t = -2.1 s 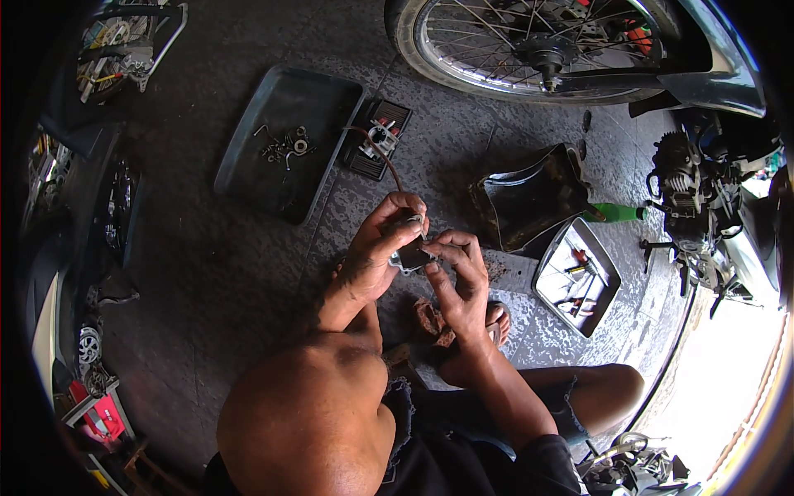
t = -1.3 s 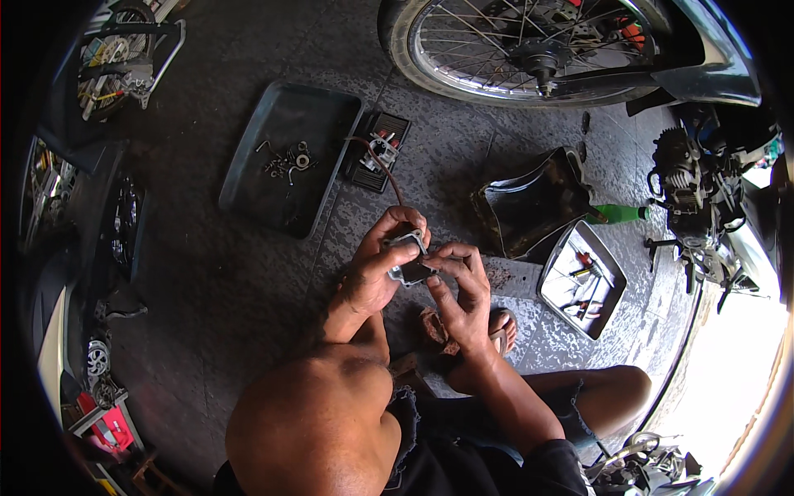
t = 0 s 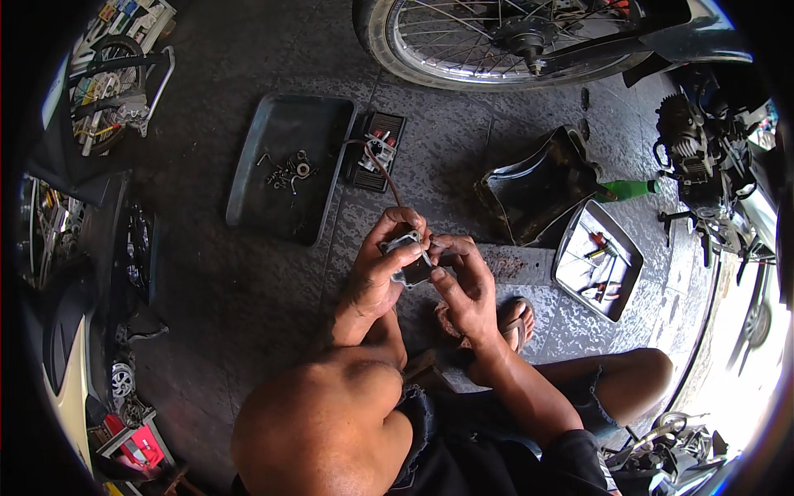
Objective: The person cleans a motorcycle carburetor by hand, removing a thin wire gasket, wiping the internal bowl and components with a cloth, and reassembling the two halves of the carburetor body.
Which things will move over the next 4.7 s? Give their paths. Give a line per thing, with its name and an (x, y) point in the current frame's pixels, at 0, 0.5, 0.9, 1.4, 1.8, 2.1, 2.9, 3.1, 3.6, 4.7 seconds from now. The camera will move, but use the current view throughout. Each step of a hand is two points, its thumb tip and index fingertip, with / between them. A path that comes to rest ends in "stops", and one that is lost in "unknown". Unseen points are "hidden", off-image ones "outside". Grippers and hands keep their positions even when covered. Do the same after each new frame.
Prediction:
left hand: (418, 249)/(416, 222) (419, 243)/(416, 218) (418, 244)/(415, 219) (418, 242)/(416, 218) (413, 244)/(412, 217) (411, 243)/(413, 214) (393, 235)/(411, 212) (395, 236)/(409, 212) (406, 233)/(411, 214) (401, 266)/(411, 226)
right hand: (432, 275)/(433, 244) (426, 281)/(435, 242) (423, 282)/(431, 242) (412, 287)/(433, 238) (416, 286)/(431, 239) (422, 293)/(436, 240) (397, 289)/(434, 235) (397, 290)/(434, 233) (412, 280)/(438, 233) (418, 261)/(429, 224)

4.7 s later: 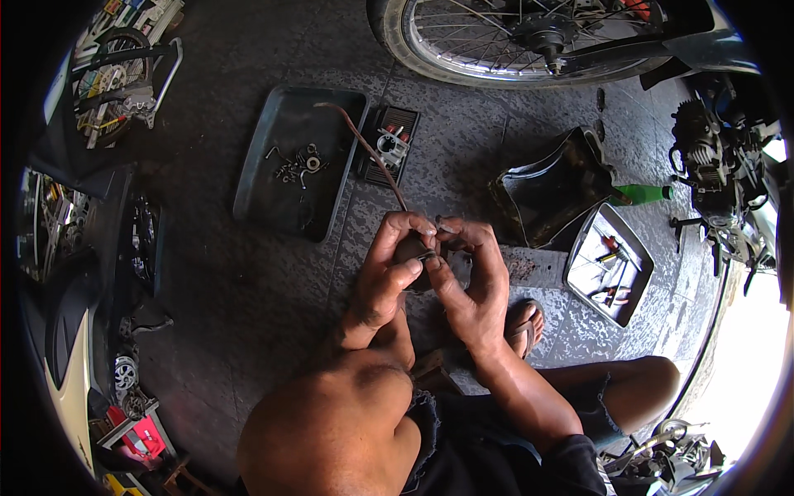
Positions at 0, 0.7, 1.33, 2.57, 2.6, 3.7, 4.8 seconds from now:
carburetor float bowl with red hose: (414, 254) (412, 258) (413, 260) (413, 266) (412, 264) (344, 265) (388, 249)
dirty orange rag: (495, 325) (495, 325) (495, 325) (495, 325) (495, 325) (438, 326) (439, 315)
left hand: (414, 269)/(425, 227) (411, 280)/(422, 235) (408, 270)/(417, 240) (363, 223)/(417, 220) (356, 219)/(413, 218) (286, 243)/(327, 228) (307, 198)/(378, 160)
right hand: (432, 264)/(444, 226) (429, 269)/(441, 236) (424, 275)/(442, 236) (479, 248)/(482, 229) (475, 254)/(477, 242) (435, 315)/(442, 313) (392, 286)/(403, 230)

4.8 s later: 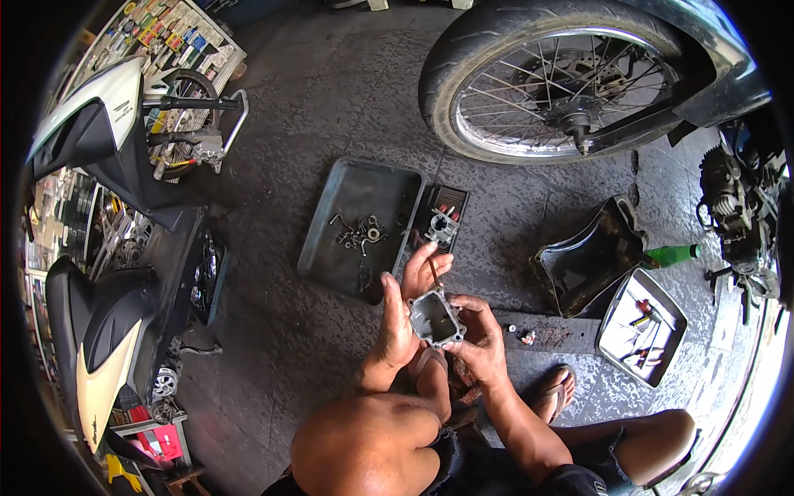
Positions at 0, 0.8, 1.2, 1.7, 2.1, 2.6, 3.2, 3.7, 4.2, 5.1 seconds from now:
carburetor float bowl with red hose: (435, 319) (522, 296) (546, 289) (567, 278) (608, 287) (619, 294) (629, 300) (617, 297) (619, 298) (611, 297)
carburetor body with red float: (443, 226) (443, 226) (439, 226) (426, 239) (466, 495) outside hidden outside outside hidden
left hand: (373, 274)/(431, 243) (413, 273)/(422, 271) (453, 242)/(424, 208) (436, 263)/(411, 224) (442, 470)/(436, 417) (360, 479)/(387, 407) outside outside outside outside
right hand: (436, 349)/(449, 303) (496, 315)/(523, 280) (538, 306)/(551, 272) (571, 299)/(569, 262) (611, 318)/(603, 279) (626, 331)/(618, 279) (634, 334)/(624, 281) (626, 332)/(613, 277) (625, 334)/(616, 283) (617, 331)/(616, 279)

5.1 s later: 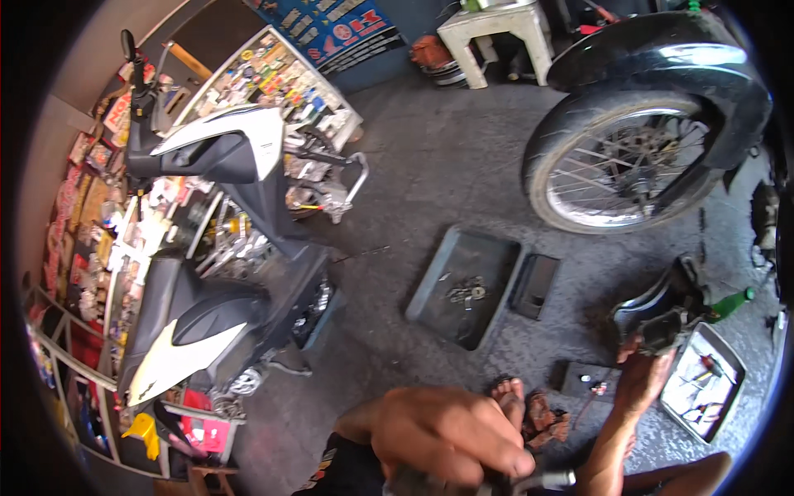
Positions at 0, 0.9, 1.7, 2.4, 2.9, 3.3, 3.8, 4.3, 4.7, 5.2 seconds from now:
carburetor float bowl with red hose: (661, 331) (596, 361) (611, 362) (593, 369) (573, 376) (543, 376) (510, 349) (535, 348) (501, 349) (491, 357)
carburetor body with red float: (478, 485) (549, 377) (550, 382) (549, 382) (541, 380) (524, 377) (493, 346) (519, 342) (513, 344) (486, 343)
dirty orange rag: (545, 422) (545, 422) (545, 422) (545, 422) (545, 422) (545, 422) (545, 422) (545, 422) (545, 422) (535, 404)
left hand: (462, 491)/(461, 446) (524, 416)/(526, 397) (543, 407)/(556, 383) (534, 409)/(545, 388) (536, 413)/(535, 410) (522, 401)/(537, 380) (495, 371)/(500, 313) (524, 380)/(514, 316) (508, 368)/(509, 332) (497, 372)/(486, 321)
right hand: (664, 358)/(667, 317) (599, 390)/(605, 335) (609, 390)/(613, 337) (596, 398)/(599, 348) (583, 397)/(578, 355) (561, 393)/(547, 350) (563, 367)/(561, 324) (516, 348)/(562, 309) (521, 348)/(551, 317) (544, 399)/(548, 400)

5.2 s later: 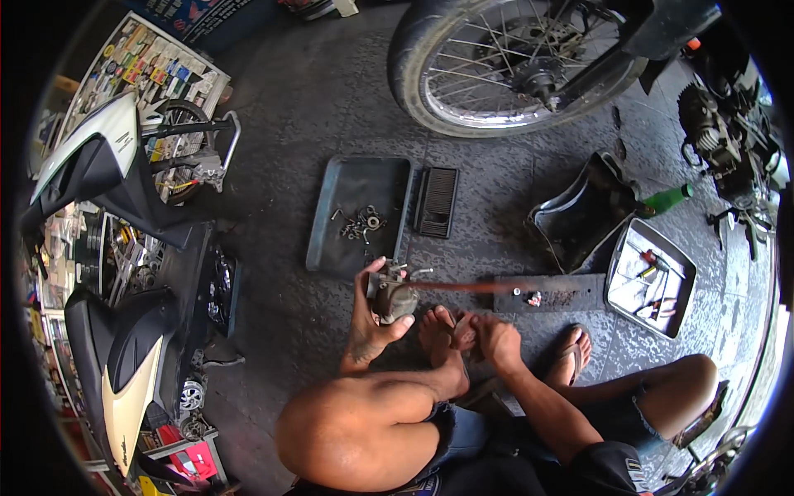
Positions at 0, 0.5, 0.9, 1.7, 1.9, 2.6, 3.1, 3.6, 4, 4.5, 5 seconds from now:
carburetor float bowl with red hose: (396, 299) (396, 321) (407, 312) (392, 307) (376, 293) (323, 303) (350, 339) (353, 350) (354, 350) (346, 349) (364, 323)
carburetor body with red float: (385, 284) (382, 295) (391, 289) (377, 282) (374, 274) (318, 288) (352, 331) (355, 343) (354, 343) (346, 341) (354, 323)
dirty orange rag: (466, 332) (404, 280) (452, 285) (404, 294) (404, 299) (467, 342) stops
left hand: (408, 315)/(379, 258) (439, 352)/(405, 278) (434, 327)/(397, 263) (408, 321)/(371, 253) (390, 316)/(363, 257) (329, 310)/(314, 282) (355, 341)/(347, 331) (363, 352)/(353, 344) (366, 349)/(354, 339) (356, 342)/(337, 334) (374, 327)/(350, 313)
right hand: (475, 324)/(480, 323) (392, 297)/(414, 273) (454, 281)/(455, 261) (399, 270)/(418, 279) (413, 280)/(421, 282) (462, 337)/(468, 329) (466, 302)/(475, 307) (403, 272)/(400, 269) (392, 266)/(392, 266) (390, 268)/(386, 265) (370, 295)/(364, 289)

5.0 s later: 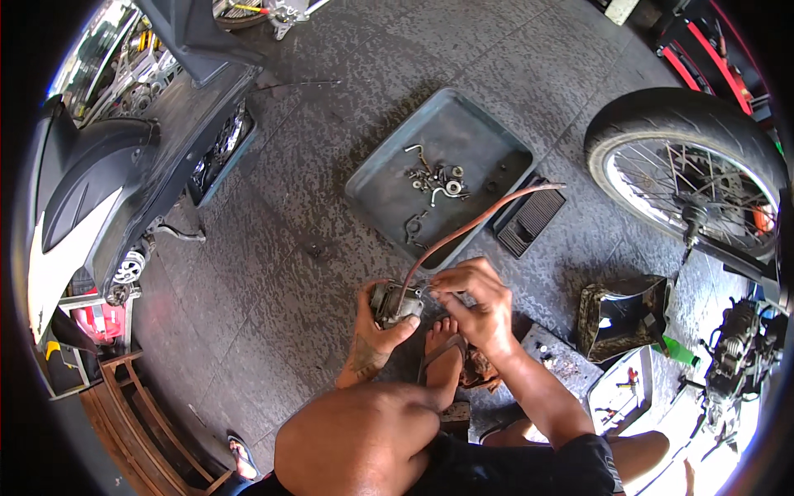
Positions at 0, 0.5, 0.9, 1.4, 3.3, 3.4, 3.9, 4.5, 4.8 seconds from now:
carburetor float bowl with red hose: (399, 305) (407, 310) (408, 314) (394, 313) (398, 313) (408, 315) (435, 327) (446, 335) (444, 337)
carburetor body with red float: (387, 298) (394, 302) (396, 306) (402, 305) (385, 306) (396, 308) (422, 318) (434, 325) (432, 327)
left hand: (413, 321)/(385, 281) (420, 324)/(395, 287) (418, 328)/(399, 292) (404, 321)/(390, 291) (406, 333)/(391, 292) (413, 335)/(400, 292) (440, 350)/(432, 298) (451, 359)/(443, 306) (450, 361)/(442, 308)
right hand: (440, 293)/(442, 286) (441, 311)/(438, 304) (444, 314)/(438, 302) (446, 253)/(444, 246) (434, 311)/(429, 298) (438, 321)/(432, 307) (473, 346)/(474, 330) (486, 354)/(489, 341) (480, 354)/(483, 341)

